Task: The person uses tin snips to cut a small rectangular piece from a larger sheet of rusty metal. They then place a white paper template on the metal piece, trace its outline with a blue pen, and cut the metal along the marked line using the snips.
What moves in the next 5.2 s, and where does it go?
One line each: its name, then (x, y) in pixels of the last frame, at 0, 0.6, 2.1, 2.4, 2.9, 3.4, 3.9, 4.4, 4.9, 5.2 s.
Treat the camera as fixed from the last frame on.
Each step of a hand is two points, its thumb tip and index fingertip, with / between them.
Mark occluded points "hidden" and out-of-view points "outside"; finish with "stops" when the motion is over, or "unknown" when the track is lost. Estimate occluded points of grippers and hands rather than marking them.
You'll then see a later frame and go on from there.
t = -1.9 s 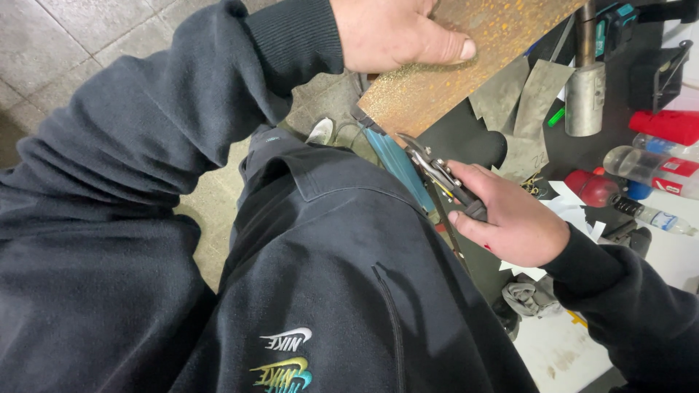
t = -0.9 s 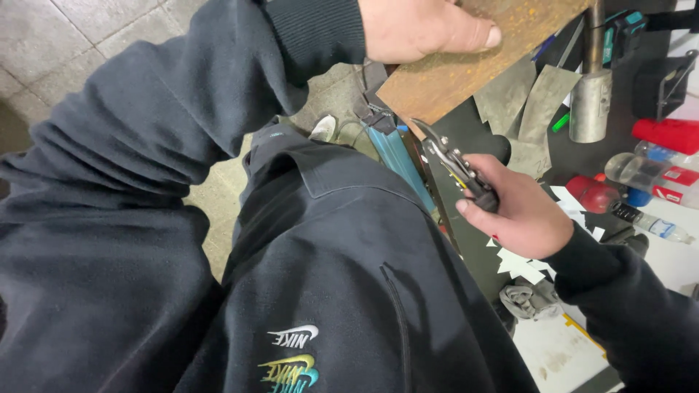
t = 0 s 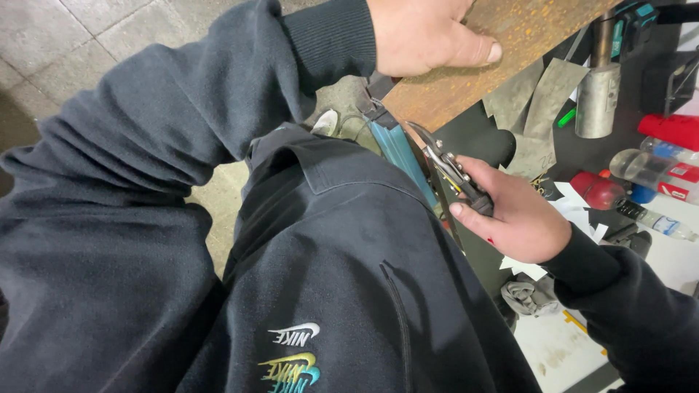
rusty metal piece: (511, 44) (506, 35) (502, 36) (501, 37) (514, 28) (521, 30) (512, 28) (489, 5) outside outside
tin snips: (454, 175) (452, 167) (438, 157) (436, 156) (433, 155) (429, 156) (423, 144) (423, 163) (474, 159) (460, 183)
left hand: (499, 51)/(493, 33) (489, 48)/(481, 33) (480, 57)/(459, 40) (477, 57)/(458, 41) (481, 66)/(468, 48) (474, 69)/(452, 53) (472, 66)/(467, 46) (464, 36)/(445, 21) outside outside
right hand: (454, 210)/(453, 159) (452, 201)/(447, 155) (438, 194)/(433, 150) (438, 190)/(439, 154) (432, 187)/(434, 142) (434, 185)/(432, 144) (428, 180)/(427, 136) (431, 195)/(424, 141) (455, 178)/(479, 147) (447, 198)/(470, 175)

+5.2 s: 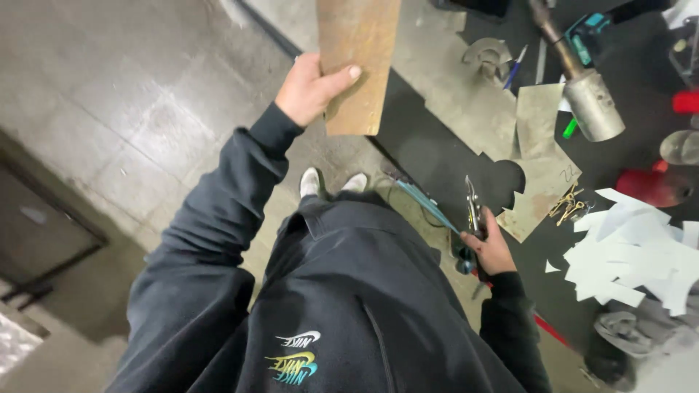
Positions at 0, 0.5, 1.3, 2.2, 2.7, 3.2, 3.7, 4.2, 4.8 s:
rusty metal piece: (358, 46) (368, 82) outside (446, 158) (501, 158) (384, 110) (352, 105) (351, 102) (373, 120)
tin snips: (474, 216) (466, 203) (459, 186) stops
left hand: (356, 77)/(362, 66) (370, 92)/(365, 95) outside (365, 91)/(369, 87) (363, 133)/(362, 130) (287, 118)/(288, 115) (215, 48)/(221, 50) (218, 2)/(225, 6) (287, 43)/(292, 38)
right hand: (463, 234)/(481, 207) (457, 224)/(484, 195) (436, 201)/(478, 185) (457, 174)/(453, 168) (510, 168)/(502, 169) (400, 107)/(399, 111) (369, 102)/(368, 108) (364, 99)/(362, 105) (392, 127)/(389, 134)

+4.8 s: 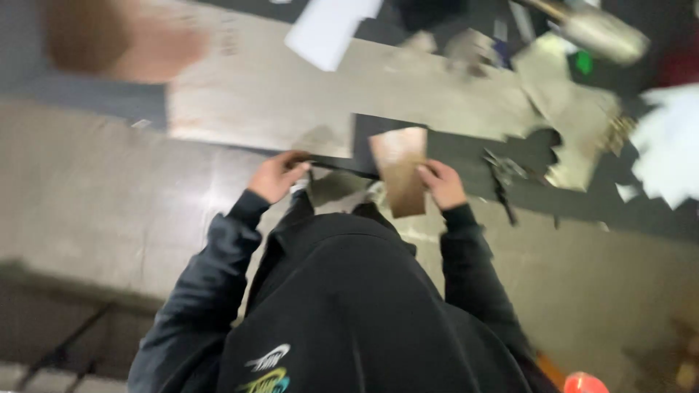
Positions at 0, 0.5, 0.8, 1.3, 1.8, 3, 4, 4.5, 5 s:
rusty metal piece: (401, 169) (450, 175) (461, 174) (427, 158) (399, 131) (324, 123) (371, 149) (419, 172) (461, 174)
grey tapered metal piece: (544, 71) (544, 71) (544, 71) (544, 71) (538, 69) (323, 103) stops
left hand: (309, 168)/(307, 156) (403, 171)/(398, 153) (428, 167)/(421, 140) (398, 161)/(395, 156) (358, 164)/(356, 149) (254, 152)/(262, 138) (340, 140)/(354, 108) (394, 164)/(416, 131) (422, 178)/(440, 129)
right hand: (421, 169)/(419, 172) (463, 172)/(461, 172) (478, 169)/(477, 170) (555, 119)/(559, 111) (565, 96)/(569, 99) (392, 118)/(386, 116) (383, 168)/(377, 148) (427, 197)/(419, 172) (466, 199)/(456, 173)

